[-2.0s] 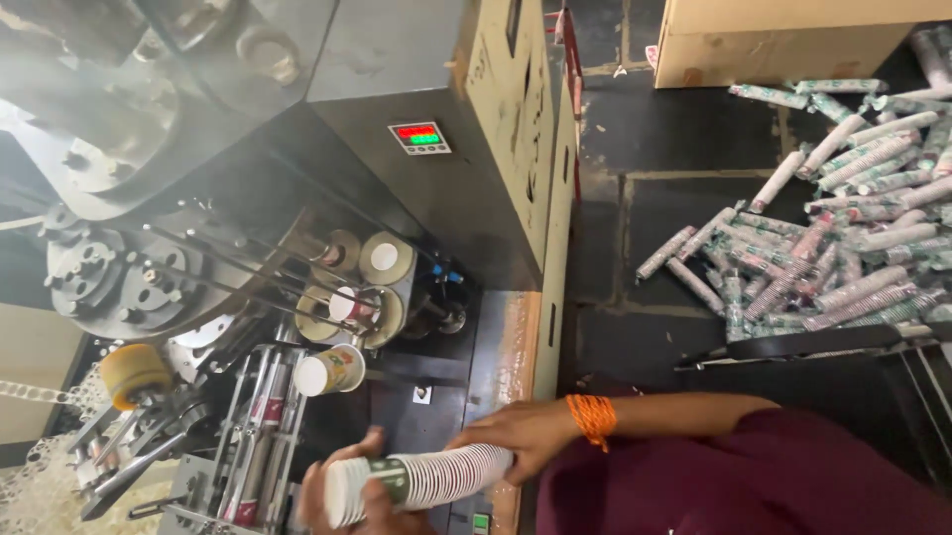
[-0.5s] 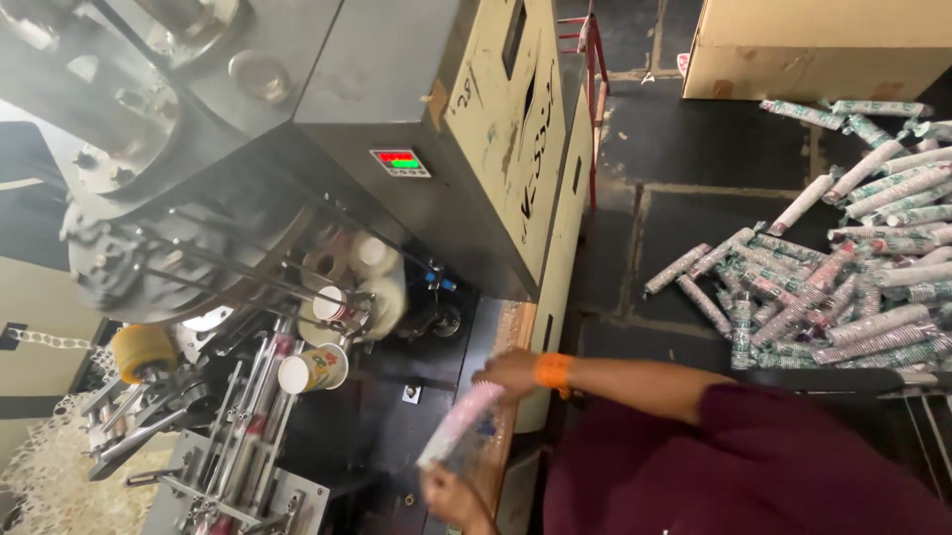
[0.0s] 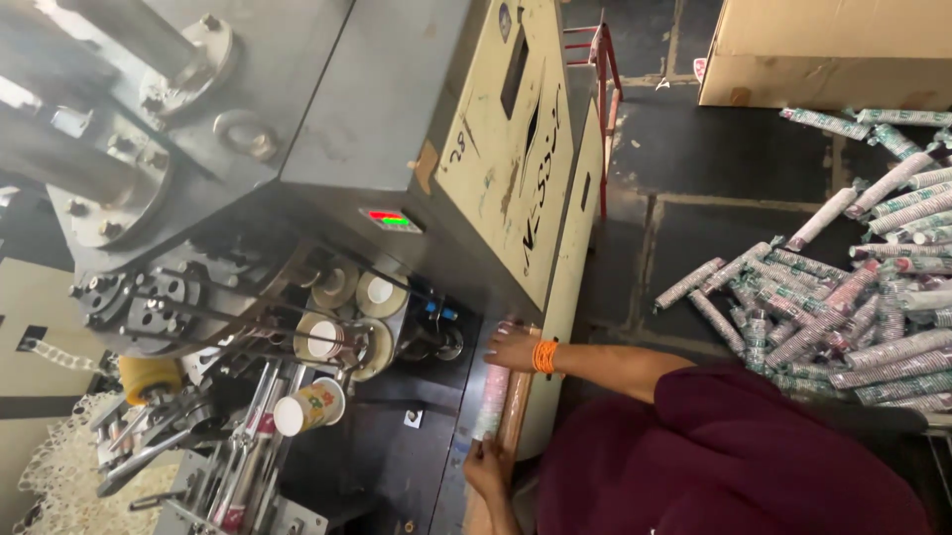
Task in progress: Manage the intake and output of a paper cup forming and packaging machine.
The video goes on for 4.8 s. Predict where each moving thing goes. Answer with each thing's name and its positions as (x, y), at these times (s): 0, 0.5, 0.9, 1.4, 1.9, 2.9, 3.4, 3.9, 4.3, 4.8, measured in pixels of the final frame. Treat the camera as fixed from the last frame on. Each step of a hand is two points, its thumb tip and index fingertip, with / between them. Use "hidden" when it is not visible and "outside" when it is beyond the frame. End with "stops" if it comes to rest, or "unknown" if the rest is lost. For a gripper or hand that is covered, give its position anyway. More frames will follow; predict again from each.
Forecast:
stack of nested paper cups: (492, 394) (522, 306) stops
left hand: (485, 432)/(488, 437) (491, 421)/(486, 419) (498, 435)/(483, 434) (540, 455)/(525, 442) outside outside outside outside outside outside
right hand: (502, 361)/(491, 358) (521, 389)/(509, 389) (627, 351)/(629, 349) (624, 379)/(626, 375) (646, 425)/(645, 422) outside outside outside outside outside

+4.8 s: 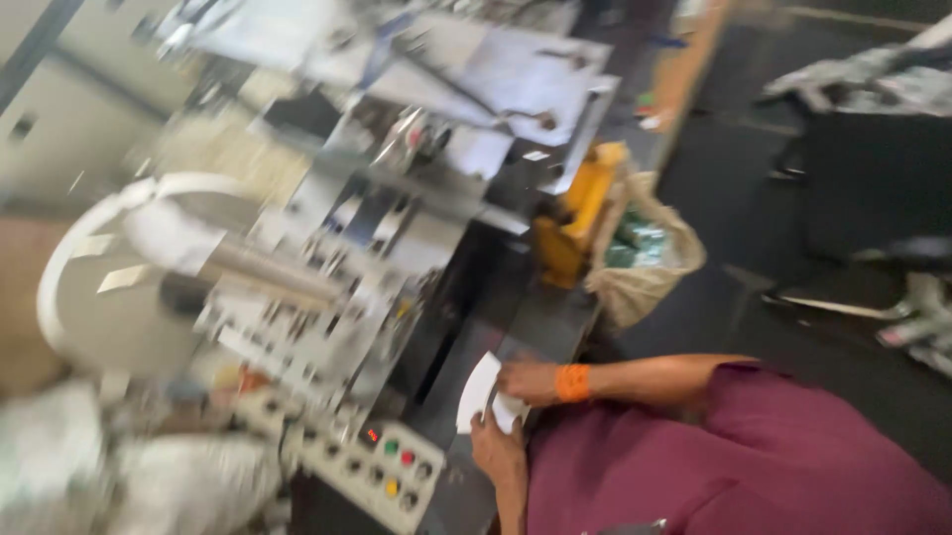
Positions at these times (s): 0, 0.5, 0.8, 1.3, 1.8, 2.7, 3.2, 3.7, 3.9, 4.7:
white curved paper blanks: (507, 410) (391, 363) (383, 359) (430, 386) (474, 386) hidden hidden hidden hidden hidden
white curved paper blanks: hidden hidden hidden hidden hidden (513, 400) (525, 388) (363, 323) (369, 330) (449, 379)
left hand: (515, 421)/(486, 411) (391, 388)/(366, 366) (379, 380)/(362, 362) (433, 395)/(416, 382) (470, 393)/(451, 387) (526, 417)/(500, 393) (534, 401)/(506, 378) (372, 347)/(339, 320) (377, 350)/(344, 328) (438, 394)/(435, 381)
right hand: (524, 399)/(505, 390) (415, 350)/(388, 337) (410, 346)/(395, 335) (465, 364)/(452, 357) (476, 376)/(477, 359) (534, 396)/(515, 388) (533, 377)/(527, 370) (388, 312)/(370, 299) (387, 313)/(377, 303) (471, 366)/(449, 352)

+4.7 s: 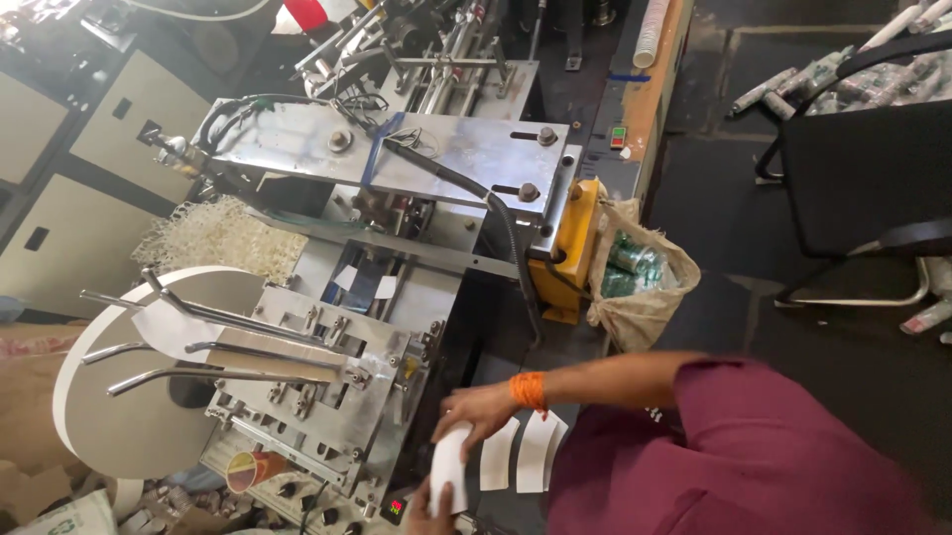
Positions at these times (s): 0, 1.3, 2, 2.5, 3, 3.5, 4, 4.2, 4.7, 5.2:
white curved paper blanks: (449, 467) (491, 461) hidden hidden hidden hidden hidden hidden hidden hidden
white curved paper blanks: hidden hidden (523, 460) (459, 465) (339, 496) (398, 482) (477, 459) (481, 460) (464, 491) hidden
left hand: (446, 483)/(440, 469) (507, 472)/(473, 447) (537, 471)/(503, 457) (471, 480)/(433, 464) (354, 508)/(312, 507) (395, 502)/(381, 493) (475, 469)/(456, 472) (499, 470)/(460, 463) (471, 506)/(435, 490) (527, 474)/(499, 462)
right hand: (463, 451)/(438, 443) (500, 449)/(480, 445) (533, 445)/(514, 440) (475, 453)/(448, 442) (361, 475)/(332, 468) (416, 445)/(395, 450) (475, 448)/(471, 436) (499, 462)/(459, 437) (481, 467)/(447, 458) (522, 446)/(507, 445)

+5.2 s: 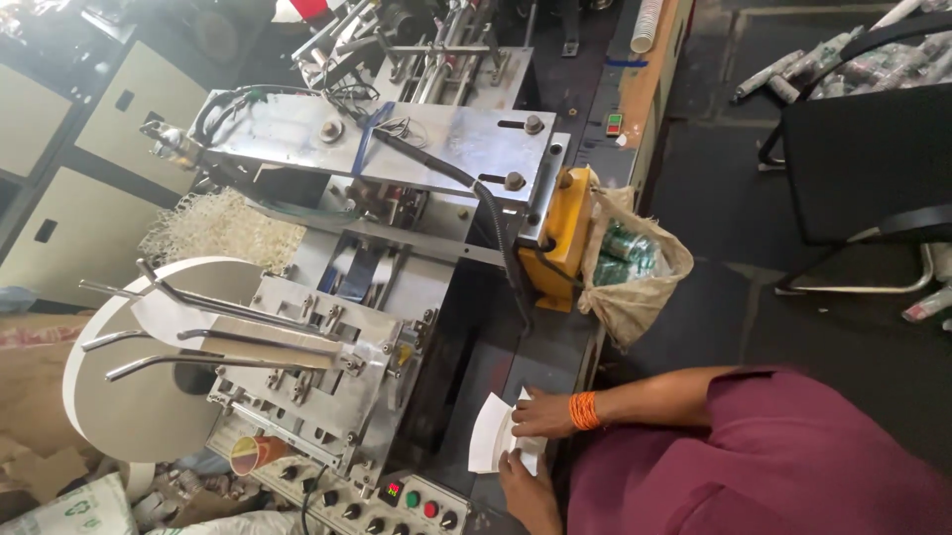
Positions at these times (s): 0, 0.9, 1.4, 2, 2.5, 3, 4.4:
white curved paper blanks: (528, 443) (531, 426) (540, 428) (529, 432) (384, 473) (369, 449) (519, 429)
left hand: (541, 461)/(512, 449) (538, 451)/(517, 460) (550, 442)/(517, 428) (543, 444)/(508, 434) (399, 497)/(370, 483) (378, 476)/(354, 463) unknown
right hand: (535, 434)/(520, 433) (563, 413)/(552, 410) (561, 418)/(534, 410) (535, 418)/(525, 414) (412, 455)/(381, 452) (392, 431)/(372, 426) (518, 421)/(510, 412)

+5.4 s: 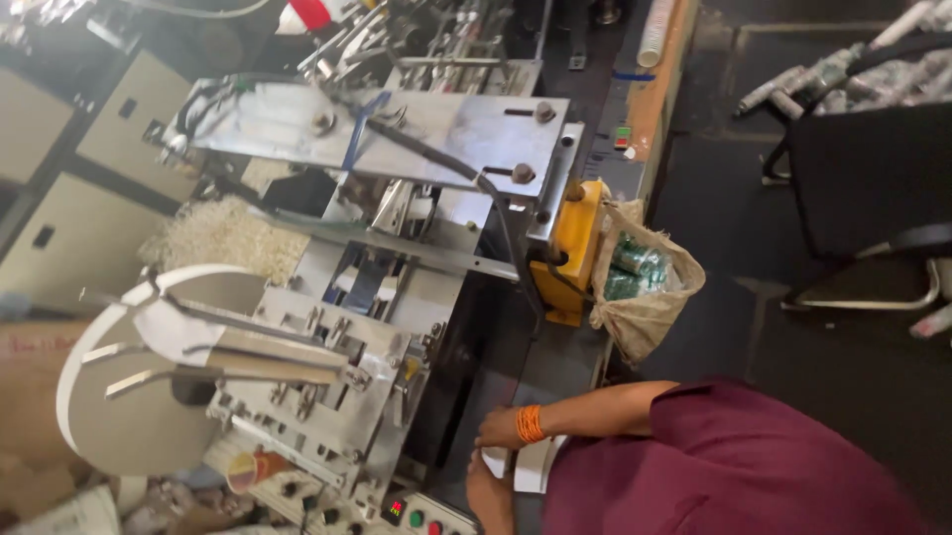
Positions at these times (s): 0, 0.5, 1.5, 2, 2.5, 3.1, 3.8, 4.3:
white curved paper blanks: hidden (550, 476) (419, 464) (397, 463) (505, 465) hidden hidden hidden
white curved paper blanks: hidden hidden hidden hidden hidden (545, 461) (413, 457) (392, 466)
left hand: (510, 464)/(475, 446) (552, 498)/(527, 483) (430, 495)/(395, 482) (398, 491)/(387, 485) (500, 481)/(489, 479) (557, 486)/(535, 470) (423, 487)/(392, 471) (390, 490)/(378, 483)
right hand: (502, 448)/(484, 446) (560, 472)/(540, 460) (449, 451)/(408, 444) (419, 438)/(405, 440) (498, 457)/(488, 445) (568, 451)/(532, 446) (443, 440)/(403, 436) (406, 441)/(396, 437)

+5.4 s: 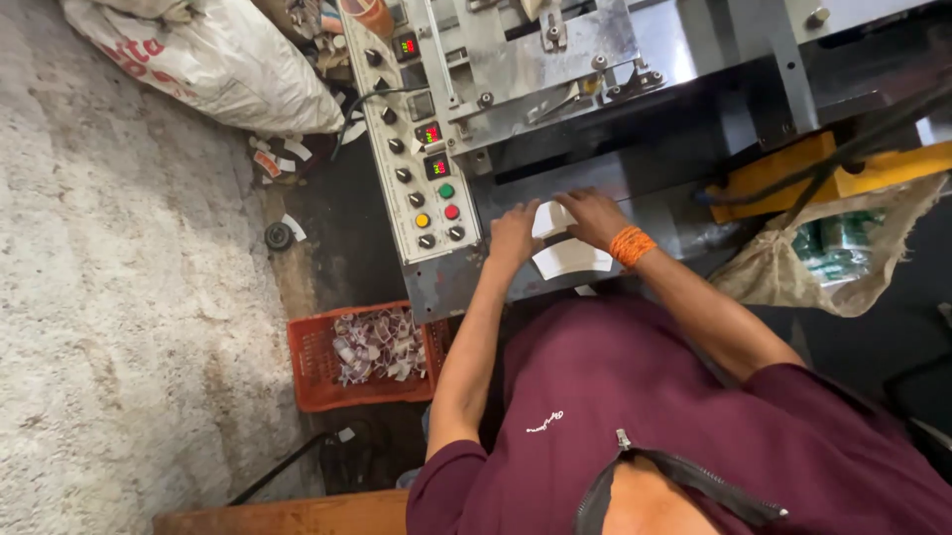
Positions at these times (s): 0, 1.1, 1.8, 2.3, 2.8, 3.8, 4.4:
white curved paper blanks: hidden (538, 168) (524, 98) (555, 216) (562, 214) hidden hidden
white curved paper blanks: hidden hidden hidden hidden (566, 260) (581, 266) (517, 81)
left hand: (542, 244)/(538, 201) (523, 201)/(516, 156) (500, 129)/(500, 110) (545, 223)/(536, 207) (558, 230)/(539, 198) (571, 284)/(563, 257) (489, 115)/(487, 72)
right hand: (572, 232)/(555, 198) (569, 182)/(558, 146) (561, 103)/(553, 91) (564, 211)/(563, 189) (582, 252)/(582, 231) (601, 272)/(587, 244) (546, 100)/(535, 62)

